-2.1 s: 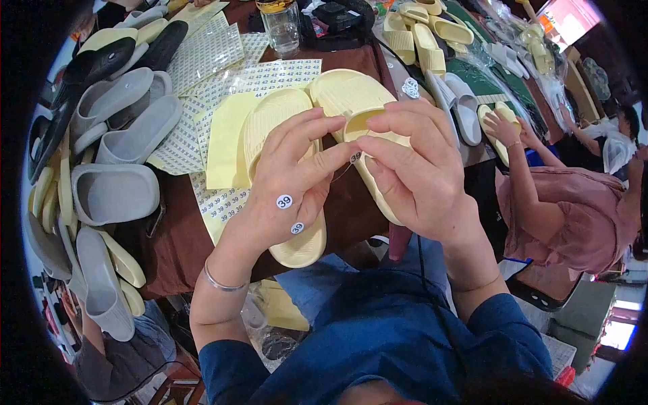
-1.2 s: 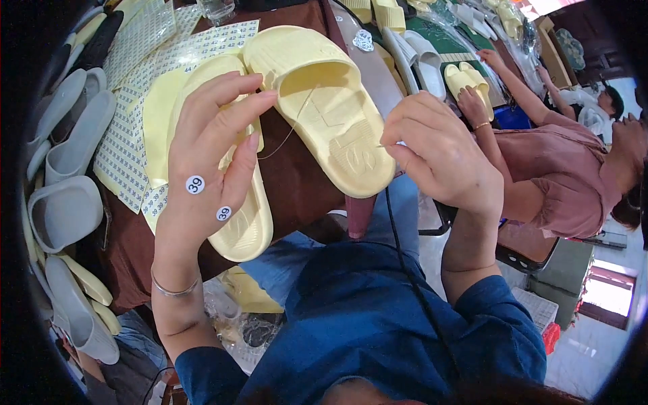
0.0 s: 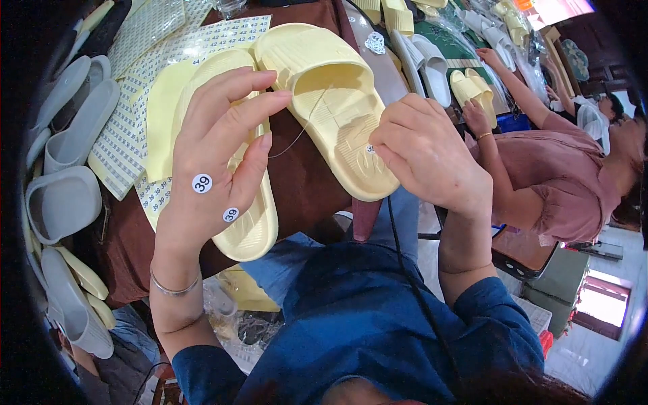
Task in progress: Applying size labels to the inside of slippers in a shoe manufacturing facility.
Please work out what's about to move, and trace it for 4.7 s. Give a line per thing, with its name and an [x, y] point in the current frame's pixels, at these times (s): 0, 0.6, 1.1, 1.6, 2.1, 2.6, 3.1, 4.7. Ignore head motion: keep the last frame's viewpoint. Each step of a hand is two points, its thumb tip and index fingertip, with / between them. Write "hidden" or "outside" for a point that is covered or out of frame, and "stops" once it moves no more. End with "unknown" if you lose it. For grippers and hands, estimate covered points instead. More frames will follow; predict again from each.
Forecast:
pair of pale yellow slippers: [294, 122] [294, 122] [290, 122] [224, 105] hidden hidden hidden hidden
round size 39 sticker: [371, 149] [366, 146] [366, 146] [297, 127] hidden hidden hidden hidden
nearly empty yellow size 44 sticker sheet: [163, 116] [163, 116] [163, 116] [163, 116] [163, 116] [163, 116] [191, 2] [241, 113]
size 42 sticker sheet: [225, 36] [225, 36] [225, 36] [225, 36] [225, 36] [225, 36] [225, 36] [202, 52]
round size 39 sticker: [231, 215] [234, 205] hidden hidden hidden hidden [154, 43] [227, 184]
left hand: [253, 138]/[285, 99] [248, 129]/[280, 94] [260, 109]/[290, 83] [202, 88]/[213, 68] unknown
right hand: [385, 151]/[383, 143] [392, 127]/[388, 118] [404, 134]/[403, 124] [410, 123]/[411, 118] [379, 123]/[379, 117] [373, 110]/[374, 107] [364, 118]/[368, 114] [249, 51]/[252, 45]

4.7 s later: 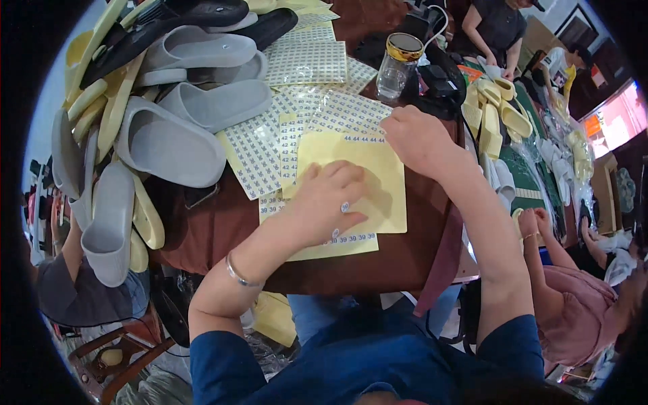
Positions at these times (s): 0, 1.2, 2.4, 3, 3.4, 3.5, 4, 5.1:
nearly empty yellow size 44 sticker sheet: [364, 184] [354, 210] [336, 207] [351, 198] [338, 203] stops
size 42 sticker sheet: [352, 116] [356, 130] [394, 155] [410, 159] [397, 154] [389, 152] [396, 155] [396, 155]
partly used size 39 sticker sheet: [329, 241] [329, 241] [319, 238] [339, 246] stops
light grey slipper: [491, 190] [491, 190] [491, 190] [491, 190] [491, 190] [491, 190] [485, 185] [565, 206]
light grey slipper: [503, 182] [503, 182] [503, 182] [503, 182] [503, 182] [503, 182] [506, 194] [520, 200]
round size 39 sticker: [336, 234] [324, 251] [314, 207] [308, 188] [292, 186] [277, 187] [263, 183] [306, 201]
left hand: [354, 222]/[362, 196] [344, 244]/[350, 202] [333, 190]/[322, 145] [331, 176]/[313, 133] [315, 170]/[308, 134] [306, 168]/[300, 133] [294, 161]/[290, 128] [333, 174]/[341, 141]
right hand: [391, 141]/[394, 136] [393, 174]/[388, 145] [435, 194]/[427, 170] [448, 199]/[446, 176] [413, 204]/[421, 170] [404, 202]/[417, 168] [482, 219]/[491, 214] [540, 253]/[548, 242]

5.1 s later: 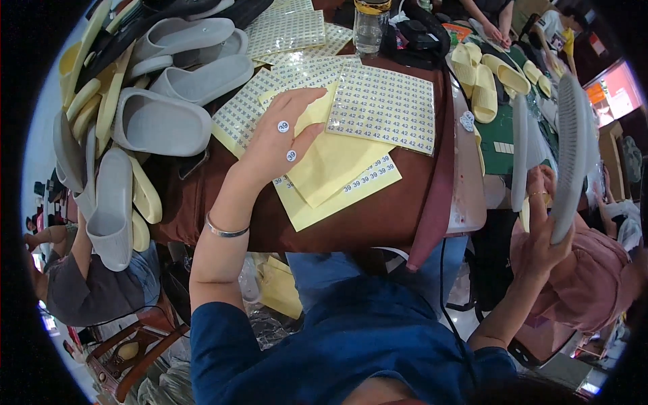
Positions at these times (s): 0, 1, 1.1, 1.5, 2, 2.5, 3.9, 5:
nearly empty yellow size 44 sticker sheet: [329, 157] [329, 157] [329, 157] [329, 157] [329, 157] [329, 157] [300, 156] [304, 152]
light grey slipper: [569, 157] [561, 148] [538, 134] [413, 118] [382, 128] [370, 153] stops
light grey slipper: [520, 152] [475, 139] [475, 139] [475, 139] [475, 139] [451, 149] [433, 154] [433, 154]
round size 44 sticker: hidden hidden hidden hidden hidden hidden [302, 101] [375, 109]
round size 39 sticker: [292, 155] [273, 131] [267, 129] [261, 130] [250, 130] [249, 131] [264, 119] [246, 122]
left hand: [317, 126]/[321, 93] [290, 102]/[289, 76] [284, 101]/[282, 76] [290, 111]/[276, 86] [276, 118]/[271, 87] [269, 116]/[270, 89] [295, 109]/[290, 85] [281, 109]/[278, 85]
right hand: [547, 208]/[554, 197] [519, 234]/[552, 216] [506, 225]/[535, 203] [454, 208]/[455, 182] [396, 223]/[401, 180] [481, 197]/[496, 175] [316, 109]/[317, 106] [394, 126]/[389, 115]

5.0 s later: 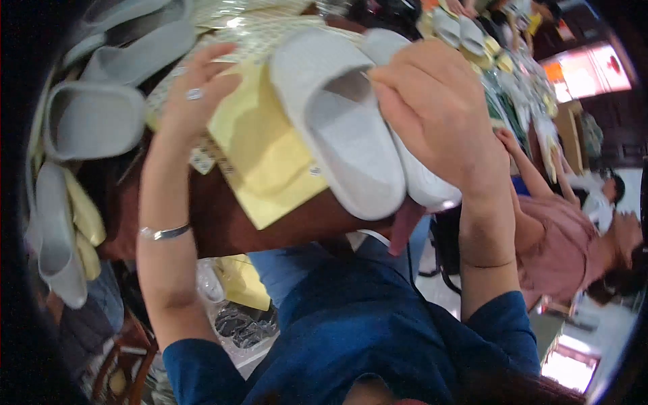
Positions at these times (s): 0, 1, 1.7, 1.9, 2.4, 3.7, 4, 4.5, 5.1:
light grey slipper: [410, 142] [410, 142] [410, 142] [410, 142] [420, 97] hidden hidden hidden hidden
round size 44 sticker: [364, 74] [440, 170] [435, 166] [435, 166] hidden hidden hidden hidden hidden
pair of ribbed yellow slippers: [470, 117] [470, 117] [470, 117] [470, 117] [470, 117] [470, 117] [470, 117] [470, 117] [447, 120]
round size 39 sticker: [194, 94] [178, 99] [176, 104] [182, 102] [200, 106] [269, 103] [254, 113] [195, 116] [170, 120]
left hand: [237, 75]/[235, 47] [235, 76]/[235, 49] [232, 80]/[233, 52] [235, 81]/[236, 53] [240, 80]/[238, 49] [272, 80]/[265, 59] [264, 91]/[255, 69] [229, 86]/[225, 65] [208, 86]/[210, 66]
right hand: [391, 96]/[386, 82] [446, 179]/[451, 177] [455, 181]/[460, 174] [455, 175]/[458, 171] [417, 153]/[418, 118] unknown

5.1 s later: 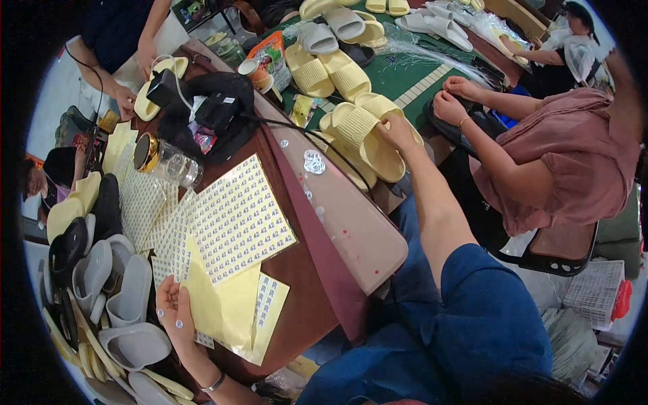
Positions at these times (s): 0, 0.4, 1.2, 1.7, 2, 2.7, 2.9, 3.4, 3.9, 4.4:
pair of ribbed yellow slippers: [373, 132] [373, 128] [301, 237] [252, 266] [283, 248] stops
round size 39 sticker: [179, 324] [179, 326] [204, 322] [216, 334] [228, 333] [230, 335] [230, 336] [228, 343] stops
left hand: [181, 290]/[171, 275] [182, 292]/[173, 279] [201, 293]/[185, 276] [210, 302]/[184, 285] [221, 304]/[194, 285] [220, 304]/[201, 286] [227, 306]/[202, 289] [223, 305]/[203, 289] [226, 304]/[206, 291] [227, 303]/[205, 291]
right hand: [376, 124]/[383, 120] [372, 121]/[374, 117] [335, 216]/[309, 176] [253, 304]/[230, 296] [234, 345]/[216, 342] [237, 342]/[230, 342] [236, 340]/[231, 341] [236, 346]/[225, 341] [239, 346]/[235, 344] [241, 346]/[239, 345]

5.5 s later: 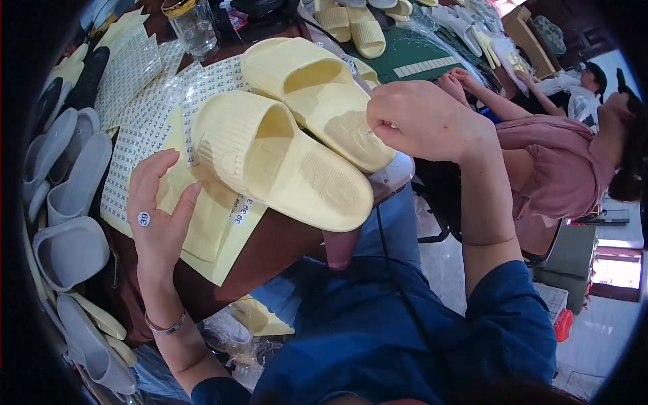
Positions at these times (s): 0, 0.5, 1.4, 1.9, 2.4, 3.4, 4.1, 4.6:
left hand: [188, 190]/[173, 157] [189, 189]/[174, 157] [191, 189]/[174, 158] [184, 177]/[170, 148] [297, 119]/[313, 91] unknown
right hand: [380, 124]/[384, 124] [378, 126]/[381, 121] [368, 119]/[372, 116] [394, 130]/[395, 113] [386, 130]/[380, 107] [362, 136]/[362, 111] [364, 141]/[365, 121] [423, 102]/[426, 95]

